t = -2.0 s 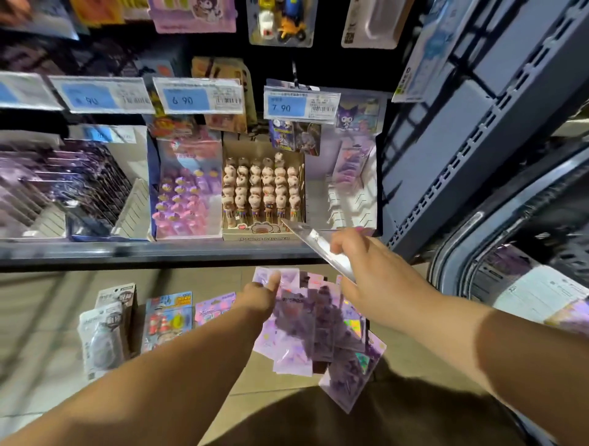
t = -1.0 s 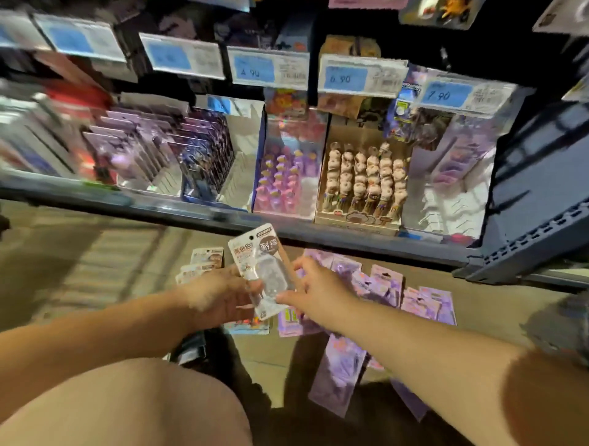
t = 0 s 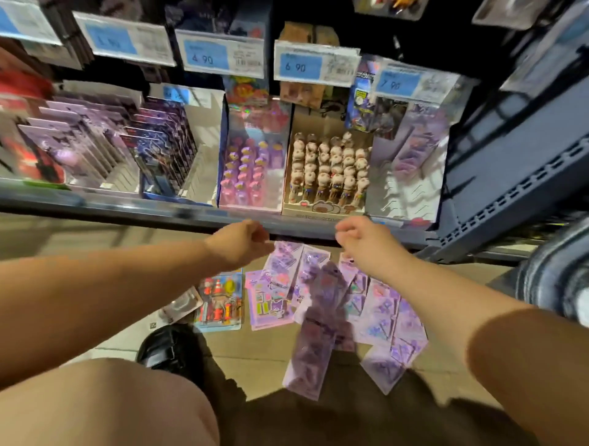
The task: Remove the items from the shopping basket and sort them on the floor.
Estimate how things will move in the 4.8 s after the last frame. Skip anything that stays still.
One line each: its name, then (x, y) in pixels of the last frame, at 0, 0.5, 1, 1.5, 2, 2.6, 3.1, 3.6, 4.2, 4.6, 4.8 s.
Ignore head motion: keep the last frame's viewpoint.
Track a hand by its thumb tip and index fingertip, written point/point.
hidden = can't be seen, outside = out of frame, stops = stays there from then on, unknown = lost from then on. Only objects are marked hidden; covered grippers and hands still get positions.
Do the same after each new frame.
black shopping basket: (560, 276) outside outside outside outside outside outside outside outside outside outside
bunch of correction tape packs: hidden hidden hidden outside (588, 359) (587, 359) outside outside outside outside outside
left hand: (274, 245)/(265, 239) outside/(529, 250) outside/(575, 231) outside outside/(567, 244) outside/(556, 243) outside/(579, 259) outside/(562, 250) outside/(569, 237) outside outside
right hand: (334, 231)/(332, 229) outside outside outside (571, 336)/outside (568, 335)/(575, 319) outside outside outside outside outside

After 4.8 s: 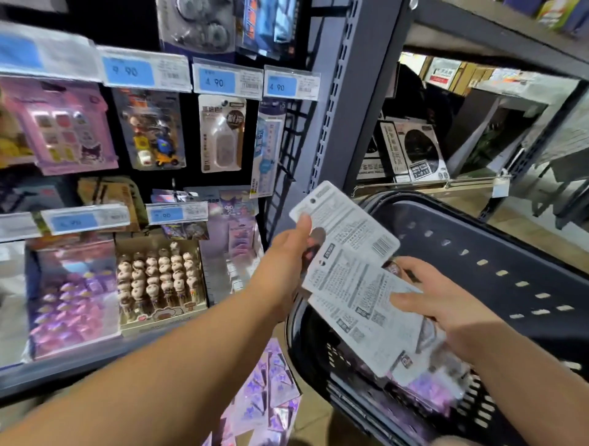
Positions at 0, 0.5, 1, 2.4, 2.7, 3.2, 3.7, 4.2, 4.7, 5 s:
white correction tape pack: (345, 223) (148, 188) outside outside outside outside stops
bunch of correction tape packs: (368, 308) (225, 272) (90, 300) (20, 438) outside outside outside outside (19, 398) (4, 409)
left hand: (315, 213)/(324, 241) (136, 193)/(145, 202) outside outside outside outside/(5, 403) outside outside outside outside/(21, 390)
right hand: (388, 306)/(381, 264) (234, 265)/(236, 237) (83, 300)/(114, 268) (30, 421)/(47, 389) (9, 428)/(33, 392) outside/(37, 388) outside/(18, 396) (28, 382)/(28, 371) (53, 341)/(22, 382) (17, 391)/(14, 399)

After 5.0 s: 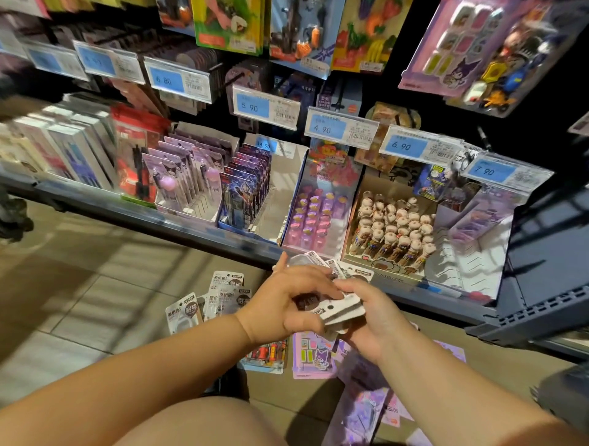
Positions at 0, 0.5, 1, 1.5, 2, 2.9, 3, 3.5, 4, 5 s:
bunch of correction tape packs: (329, 294) (313, 273) (287, 273) (261, 267) (290, 284) (276, 277) (276, 278) (270, 272) (273, 272) (207, 320)
white correction tape pack: hidden hidden hidden (368, 283) (356, 295) (332, 260) (334, 259) (330, 249) (304, 267) (267, 294)
left hand: (334, 311)/(342, 286) (318, 272)/(311, 266) (280, 270)/(284, 256) (270, 271)/(266, 251) (299, 297)/(296, 274) (284, 293)/(282, 270) (285, 294)/(282, 269) (278, 288)/(275, 265) (274, 288)/(271, 264) (192, 316)/(172, 313)
right hand: (333, 283)/(317, 284) (315, 291)/(332, 267) (334, 274)/(327, 269) (343, 263)/(340, 253) (318, 269)/(322, 261) (339, 250)/(333, 242) (340, 248)/(336, 242) (343, 253)/(336, 242) (320, 274)/(323, 266) (277, 325)/(255, 314)

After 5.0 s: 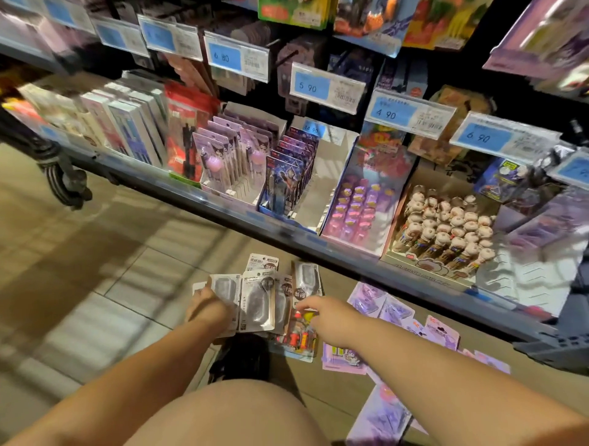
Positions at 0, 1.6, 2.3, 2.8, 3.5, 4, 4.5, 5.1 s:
left hand: (231, 296)/(212, 291) outside outside outside outside outside outside outside
right hand: (316, 317)/(294, 304) outside outside outside outside outside outside outside

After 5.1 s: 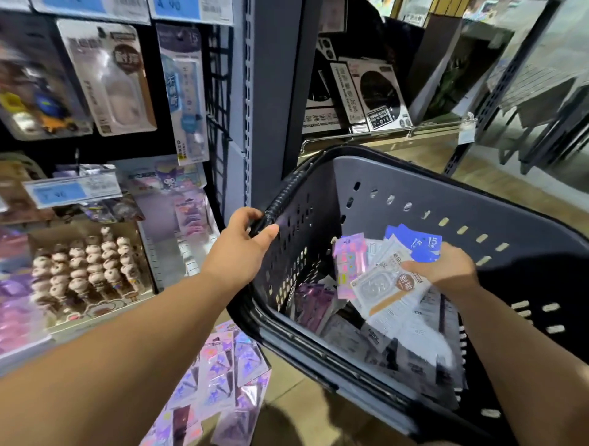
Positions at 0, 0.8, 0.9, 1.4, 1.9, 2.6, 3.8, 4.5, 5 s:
black shopping basket: (414, 294) (418, 302) (417, 299) (413, 300) outside stops
white correction tape pack: (385, 285) (385, 249) (383, 240) (381, 182) (205, 147) outside outside outside outside
bunch of blue-topped ruler packs: (416, 299) (410, 276) (407, 271) (407, 228) (251, 197) outside outside outside outside
left hand: (273, 221)/(261, 216) (261, 235)/(240, 236) (261, 239)/(240, 237) (260, 215)/(236, 209) (154, 101)/(127, 46) outside outside outside outside
right hand: (400, 264)/(412, 259) (415, 227)/(432, 217) (412, 217)/(431, 206) (422, 156)/(442, 130) (250, 100)/(246, 76) (46, 310)/(38, 302) outside/(0, 388) outside/(20, 384) outside/(3, 387)

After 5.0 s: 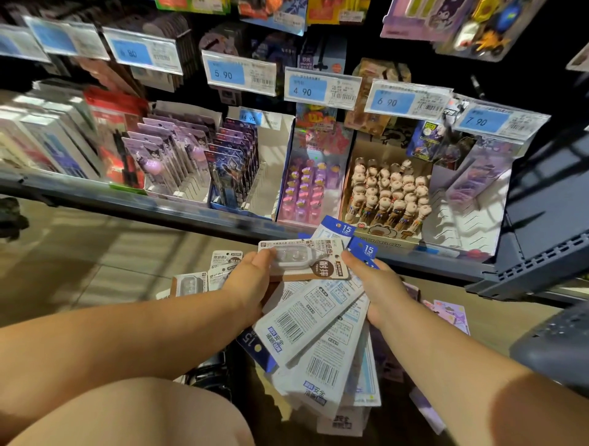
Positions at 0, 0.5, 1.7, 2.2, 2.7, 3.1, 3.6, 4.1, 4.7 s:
white correction tape pack: (302, 258) (270, 232) hidden hidden hidden hidden hidden hidden hidden
bunch of blue-topped ruler packs: (322, 326) (324, 319) (329, 304) (314, 297) (308, 280) (316, 268) (310, 272) (299, 285) (300, 286)
left hand: (271, 256)/(280, 259) (248, 239)/(264, 239) (329, 307)/(344, 300) (306, 295)/(318, 288) (296, 270)/(305, 264) (307, 261)/(294, 236) (326, 234)/(330, 243) (304, 245)/(331, 255) (303, 266)/(320, 259)
right hand: (339, 255)/(341, 256) (344, 259)/(351, 257) (335, 236)/(344, 229) (325, 239)/(326, 238) (319, 262)/(309, 244) (334, 249)/(327, 236) (318, 219)/(299, 237) (282, 242)/(302, 236) (298, 268)/(302, 256)

